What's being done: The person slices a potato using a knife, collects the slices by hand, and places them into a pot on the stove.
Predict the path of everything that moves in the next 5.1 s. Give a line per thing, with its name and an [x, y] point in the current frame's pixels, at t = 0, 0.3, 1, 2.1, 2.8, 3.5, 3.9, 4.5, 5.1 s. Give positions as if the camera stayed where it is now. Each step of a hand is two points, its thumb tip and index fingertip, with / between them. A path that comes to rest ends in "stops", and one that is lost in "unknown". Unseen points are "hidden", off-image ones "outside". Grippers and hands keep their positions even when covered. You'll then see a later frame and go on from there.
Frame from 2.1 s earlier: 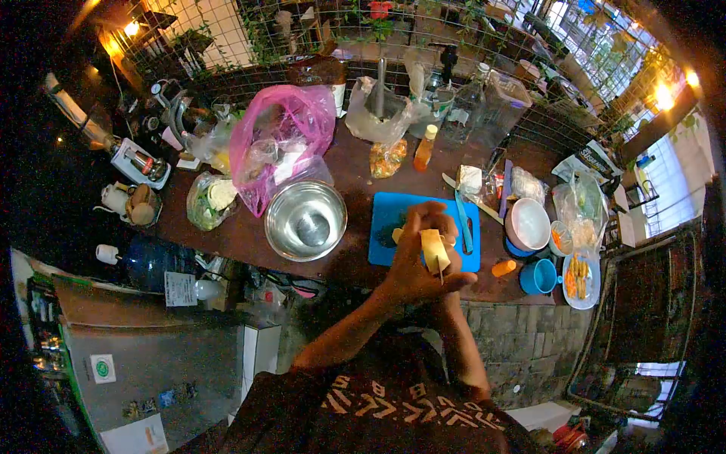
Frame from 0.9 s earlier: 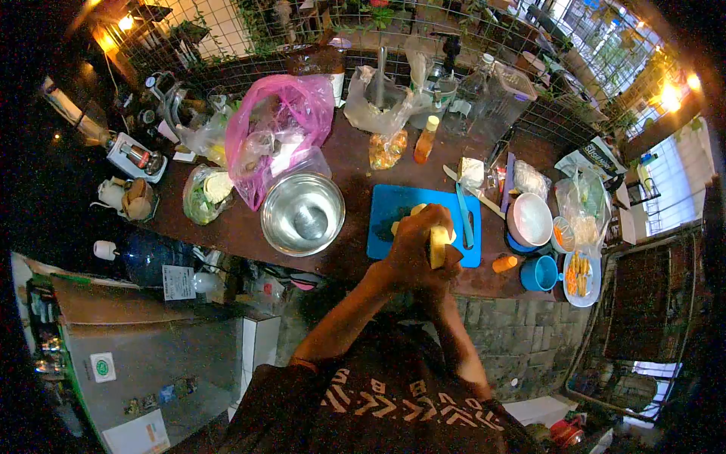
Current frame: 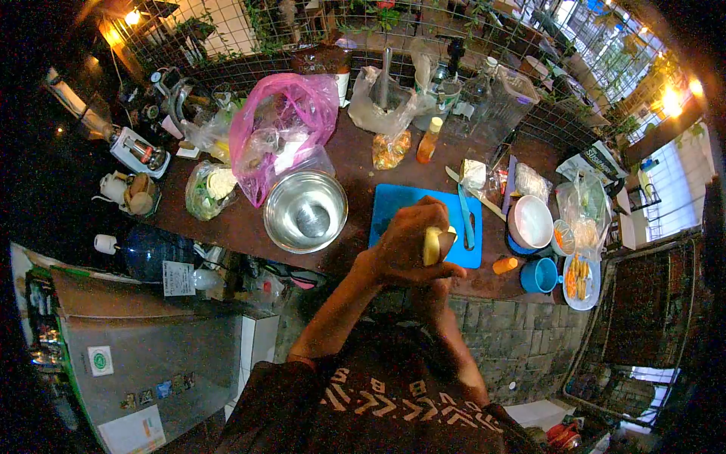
pink kitchen knife: hidden [439, 239] hidden [462, 241] [473, 235] [469, 233] [461, 224] [467, 245] [467, 245]
sliced yellow potato: [434, 244] [432, 229] [429, 227] [423, 223] [422, 220] [429, 224] [415, 212] [400, 225] [388, 235]
left hand: [456, 274]/[439, 233] [469, 247]/[448, 219] [445, 231]/[432, 223] [390, 196]/[392, 195] [423, 239]/[421, 208] [424, 231]/[434, 212] [419, 221]/[420, 200] [393, 203]/[409, 198] [379, 218]/[394, 209]
right hand: [408, 273]/[414, 260] [414, 264]/[421, 254] [411, 264]/[419, 249] [450, 262]/[446, 268] [462, 259]/[461, 261] [470, 259]/[480, 248] [464, 254]/[471, 234] [401, 237]/[417, 204] [431, 232]/[435, 204]

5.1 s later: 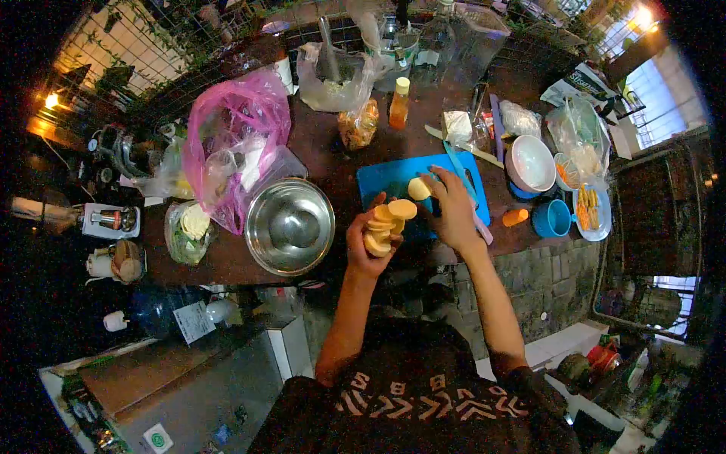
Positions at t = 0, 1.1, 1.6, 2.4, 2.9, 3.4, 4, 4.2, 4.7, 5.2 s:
sliced yellow potato: [385, 227] [375, 218] [371, 223] [389, 212] [373, 237] [402, 231] [572, 379] [577, 408] [552, 450] outside
left hand: [369, 211]/[383, 195] [361, 205]/[372, 190] [358, 210]/[366, 198] [377, 201]/[381, 193] [360, 217]/[364, 212] [389, 208]/[396, 204] [581, 359]/[584, 354] [587, 387]/[588, 390] [562, 438]/[558, 440] outside
right hand: [429, 206]/[426, 176] [420, 198]/[420, 179] [412, 185]/[416, 177] [443, 183]/[440, 170] [446, 245]/[439, 222] [501, 239]/[490, 236] [589, 385]/[591, 379] [585, 415]/[588, 412] outside outside

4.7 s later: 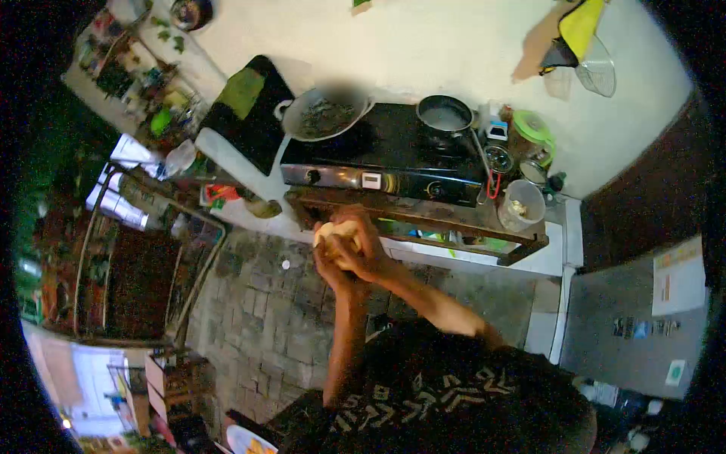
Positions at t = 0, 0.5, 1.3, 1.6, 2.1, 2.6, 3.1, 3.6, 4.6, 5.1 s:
sliced yellow potato: [338, 239] [423, 182] [429, 115] [423, 118] [417, 116] [411, 107] [386, 122] [390, 116] [401, 114] [393, 113]
round potato slice: hidden hidden hidden hidden [424, 85] [454, 64] [444, 120] [448, 113] stops
small potato end slice: hidden hidden hidden hidden hidden hidden hidden hidden [415, 104] [429, 98]
round potato slice: hidden hidden hidden hidden hidden [421, 108] [398, 126] [402, 123] [412, 123] [403, 121]
left hand: [315, 241]/[319, 223] [405, 178]/[413, 168] [408, 111]/[421, 103] [407, 114]/[415, 107] [397, 112]/[405, 103] [388, 108]/[399, 98] [362, 118]/[370, 112] [368, 108]/[377, 104] [381, 100]/[396, 96] [375, 101]/[387, 98]
right hand: [335, 238]/[337, 223] [418, 170]/[425, 160] [431, 87]/[429, 90] [428, 86]/[427, 88] [431, 74]/[427, 79] [465, 57]/[457, 54] [440, 114]/[440, 111] [433, 94]/[433, 92] [415, 108]/[419, 103] [434, 98]/[435, 96]

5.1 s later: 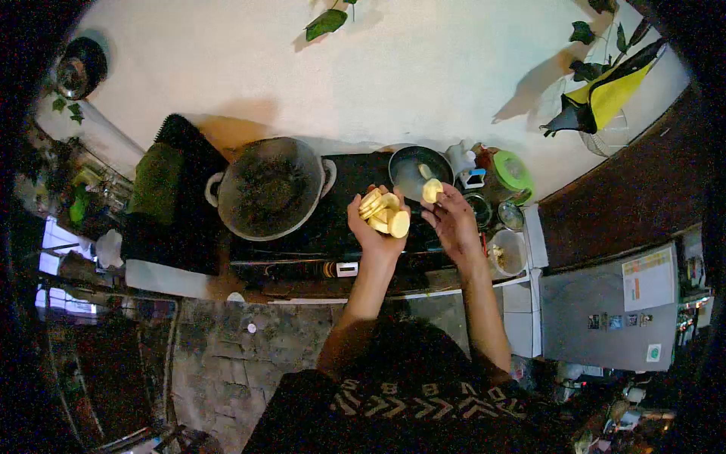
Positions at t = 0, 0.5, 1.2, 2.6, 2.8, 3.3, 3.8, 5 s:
sliced yellow potato: [383, 212] [333, 272] [334, 271] [391, 251] [395, 244] [398, 212] [373, 235] [377, 242]
small potato end slice: [432, 191] [366, 230] [408, 259] [458, 279] stops
round potato slice: [399, 224] [346, 279] [346, 277] [404, 262] [411, 255] [440, 221] [431, 184] [420, 190]
left hand: [356, 196]/[372, 188] [308, 261]/[319, 252] [309, 260]/[319, 251] [369, 233]/[383, 226] [371, 227]/[381, 217] [374, 202]/[382, 195] [351, 221]/[362, 216] [362, 224]/[366, 216]
right hand: [442, 195]/[437, 184] [366, 229]/[368, 223] [409, 261]/[410, 255] [463, 279]/[466, 282] [438, 295]/[446, 294] [437, 218]/[432, 204] [435, 182]/[432, 174] [433, 164]/[435, 158]

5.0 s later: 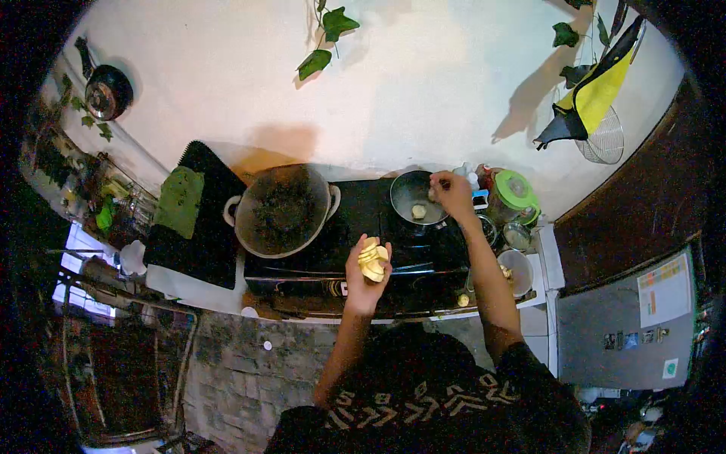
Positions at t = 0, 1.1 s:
sliced yellow potato: [372, 260] [413, 207]
left hand: [358, 242]/[363, 236] [432, 205]/[423, 197]
right hand: [430, 186]/[433, 180] [528, 300]/[525, 296]

